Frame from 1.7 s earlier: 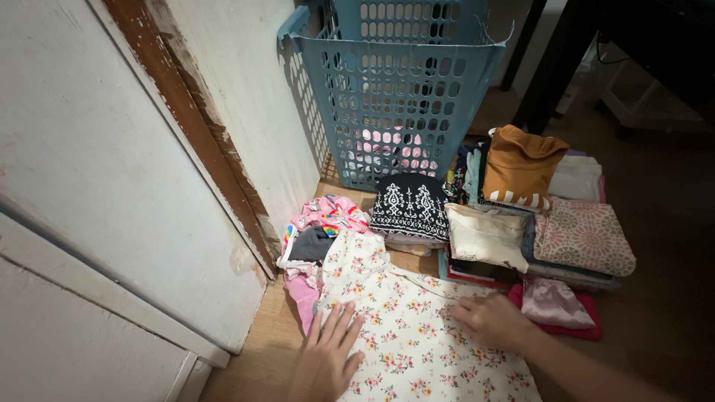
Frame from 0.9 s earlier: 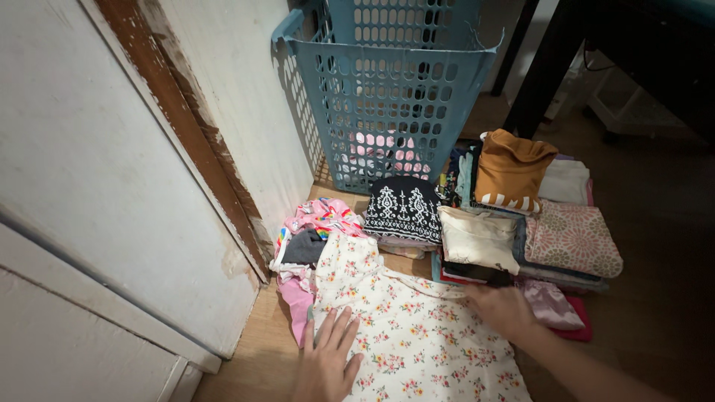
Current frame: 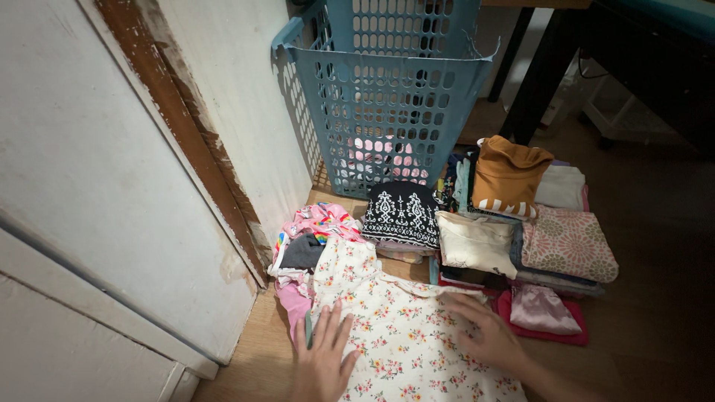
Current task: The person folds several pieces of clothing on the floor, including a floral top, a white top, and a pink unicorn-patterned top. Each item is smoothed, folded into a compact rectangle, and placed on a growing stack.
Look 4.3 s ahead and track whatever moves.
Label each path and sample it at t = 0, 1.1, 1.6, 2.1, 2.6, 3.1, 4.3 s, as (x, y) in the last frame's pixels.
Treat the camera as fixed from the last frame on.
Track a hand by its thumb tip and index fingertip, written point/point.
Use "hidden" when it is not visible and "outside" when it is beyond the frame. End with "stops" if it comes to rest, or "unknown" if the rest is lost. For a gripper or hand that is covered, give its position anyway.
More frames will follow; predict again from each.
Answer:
white floral top: (403, 335) (399, 338) (398, 337) (397, 338) (405, 336) (408, 362) (410, 355)
left hand: (359, 349)/(348, 312) (319, 335)/(317, 287) outside (324, 381)/(327, 375) (331, 348)/(330, 343) (335, 364)/(331, 353) (349, 325)/(337, 300)
right hand: (461, 334)/(447, 305) (462, 336)/(441, 292) outside (505, 390)/(502, 382) (491, 359)/(489, 348) (512, 381)/(513, 369) (474, 366)/(477, 357)

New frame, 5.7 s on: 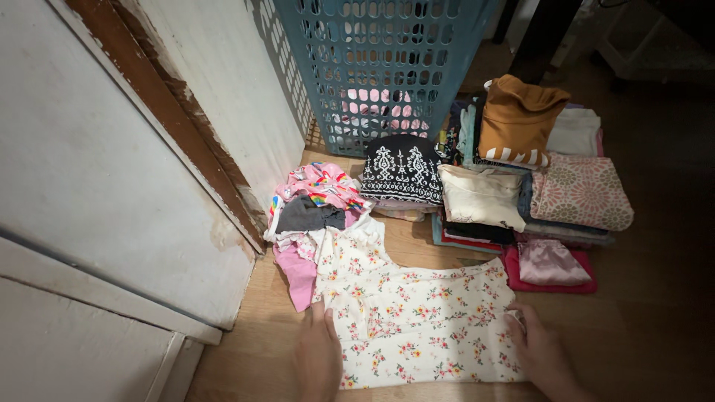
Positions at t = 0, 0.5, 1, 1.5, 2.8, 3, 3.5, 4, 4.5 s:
left hand: (330, 313)/(320, 302) (336, 317)/(312, 305) (406, 351)/(370, 310) (381, 338)/(332, 306) (369, 333)/(347, 297) (363, 333)/(334, 297) (322, 304)/(303, 280) (391, 342)/(362, 308) (375, 339)/(330, 301)
right hand: (509, 320)/(513, 310) (521, 324)/(534, 300) (423, 357)/(426, 316) (477, 345)/(487, 303) (478, 351)/(472, 310) (493, 348)/(493, 304) (466, 322)/(462, 272) (411, 354)/(413, 310) (476, 349)/(485, 304)

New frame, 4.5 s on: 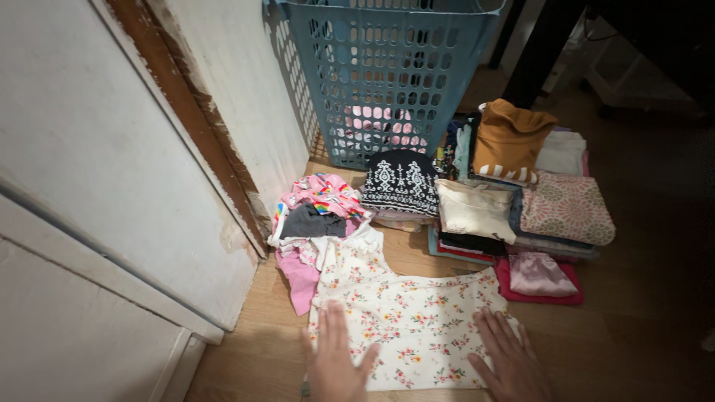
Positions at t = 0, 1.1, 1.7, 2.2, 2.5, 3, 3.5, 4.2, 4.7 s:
white floral top: (407, 325) (414, 322) (411, 324) (410, 319) (407, 312) stops
left hand: (376, 341)/(334, 303) (394, 345)/(353, 310) (381, 338)/(329, 305) (416, 357)/(411, 319) (411, 349)/(406, 310) (405, 337)/(391, 296) (372, 322)/(337, 289) (364, 330)/(330, 291) (331, 300)/(323, 283)
right hand: (473, 356)/(481, 312) (456, 352)/(460, 311) (474, 347)/(509, 309) (423, 364)/(422, 323) (416, 354)/(417, 313) (413, 343)/(414, 303) (448, 342)/(455, 303) (472, 348)/(476, 303) (391, 309)/(394, 286)

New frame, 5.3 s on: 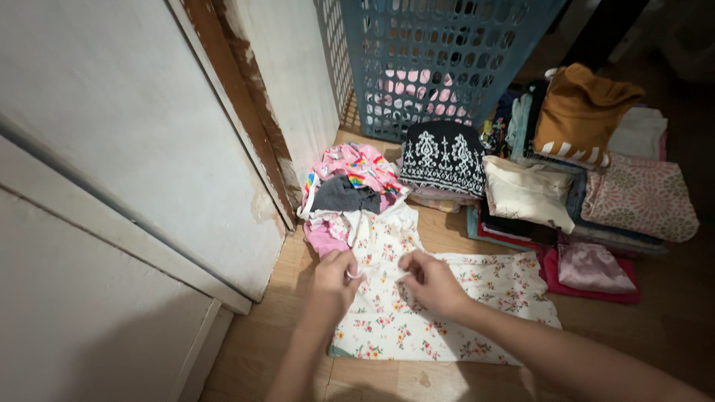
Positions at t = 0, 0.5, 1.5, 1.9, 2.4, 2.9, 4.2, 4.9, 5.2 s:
white floral top: (433, 301) (435, 301) (439, 298) (439, 298) (440, 296) (437, 303) (451, 320) stops
left hand: (362, 279)/(351, 272) (371, 298)/(359, 279) (354, 327)/(345, 323) (385, 334)/(375, 313) (388, 337)/(376, 310) (372, 259)/(355, 237) (357, 329)/(363, 316) (405, 289)/(401, 281) (416, 310)/(408, 282)
right hand: (405, 279)/(406, 270) (405, 297)/(415, 288) (407, 348)/(403, 337) (396, 355)/(390, 305) (475, 337)/(482, 293) (506, 283)/(501, 258) (541, 331)/(543, 317) (453, 310)/(451, 284) (425, 324)/(424, 285)

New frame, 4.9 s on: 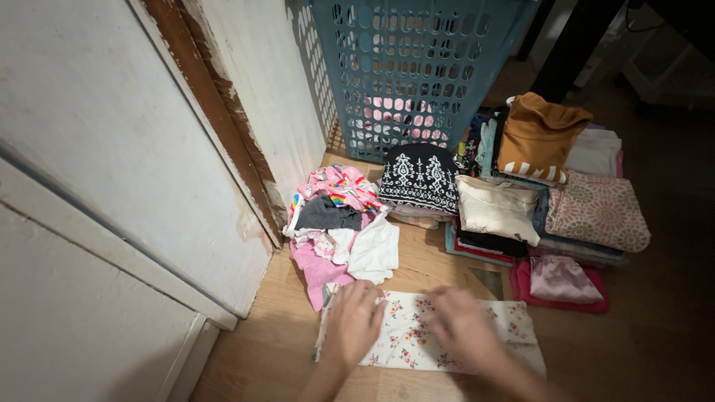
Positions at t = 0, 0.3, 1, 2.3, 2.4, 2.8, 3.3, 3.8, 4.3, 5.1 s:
left hand: (384, 302)/(380, 294) (395, 322)/(388, 295) (395, 328)/(368, 282) (388, 330)/(373, 289) (385, 331)/(371, 290) (343, 357)/(359, 306) (328, 359)/(342, 342) (337, 323)/(334, 325) (340, 303)/(330, 305) (381, 324)/(355, 287)
right hand: (430, 321)/(429, 297) (404, 335)/(404, 298) (481, 331)/(491, 298) (476, 335)/(477, 298) (478, 336)/(479, 300) (478, 331)/(484, 294) (391, 371)/(380, 336) (376, 370)/(380, 338) (384, 310)/(398, 326) (464, 339)/(475, 304)

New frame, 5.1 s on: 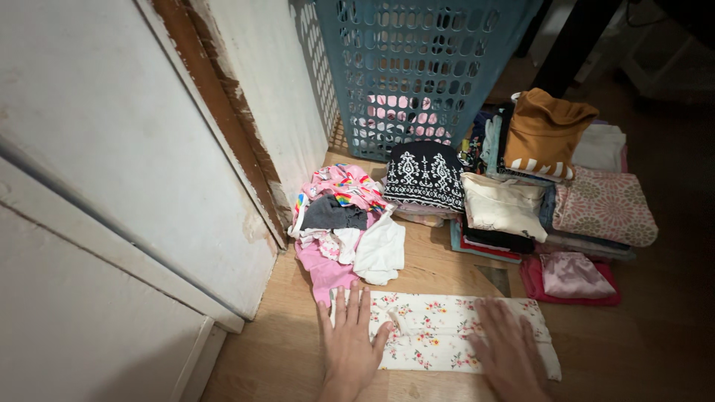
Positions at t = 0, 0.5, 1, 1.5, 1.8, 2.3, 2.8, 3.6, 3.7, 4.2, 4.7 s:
white floral top: (440, 332) (440, 332) (432, 333) (433, 335) (427, 331) (412, 330) stops
left hand: (391, 323)/(364, 286) (383, 316)/(360, 280) (526, 358)/(489, 315) (506, 320)/(480, 292) (466, 311)/(469, 287) (450, 315)/(475, 296) (463, 329)/(440, 294) (463, 336)/(454, 302) (461, 333)/(445, 301) (471, 325)/(457, 294) (470, 324)/(452, 291)
right hand: (473, 335)/(483, 300) (532, 331)/(546, 309) (511, 327)/(525, 329) (517, 320)/(517, 317) (496, 312)/(501, 311) (474, 310)/(471, 308) (499, 315)/(495, 309) (463, 341)/(465, 300) (463, 337)/(463, 301) (473, 328)/(470, 294) (478, 331)/(484, 297)

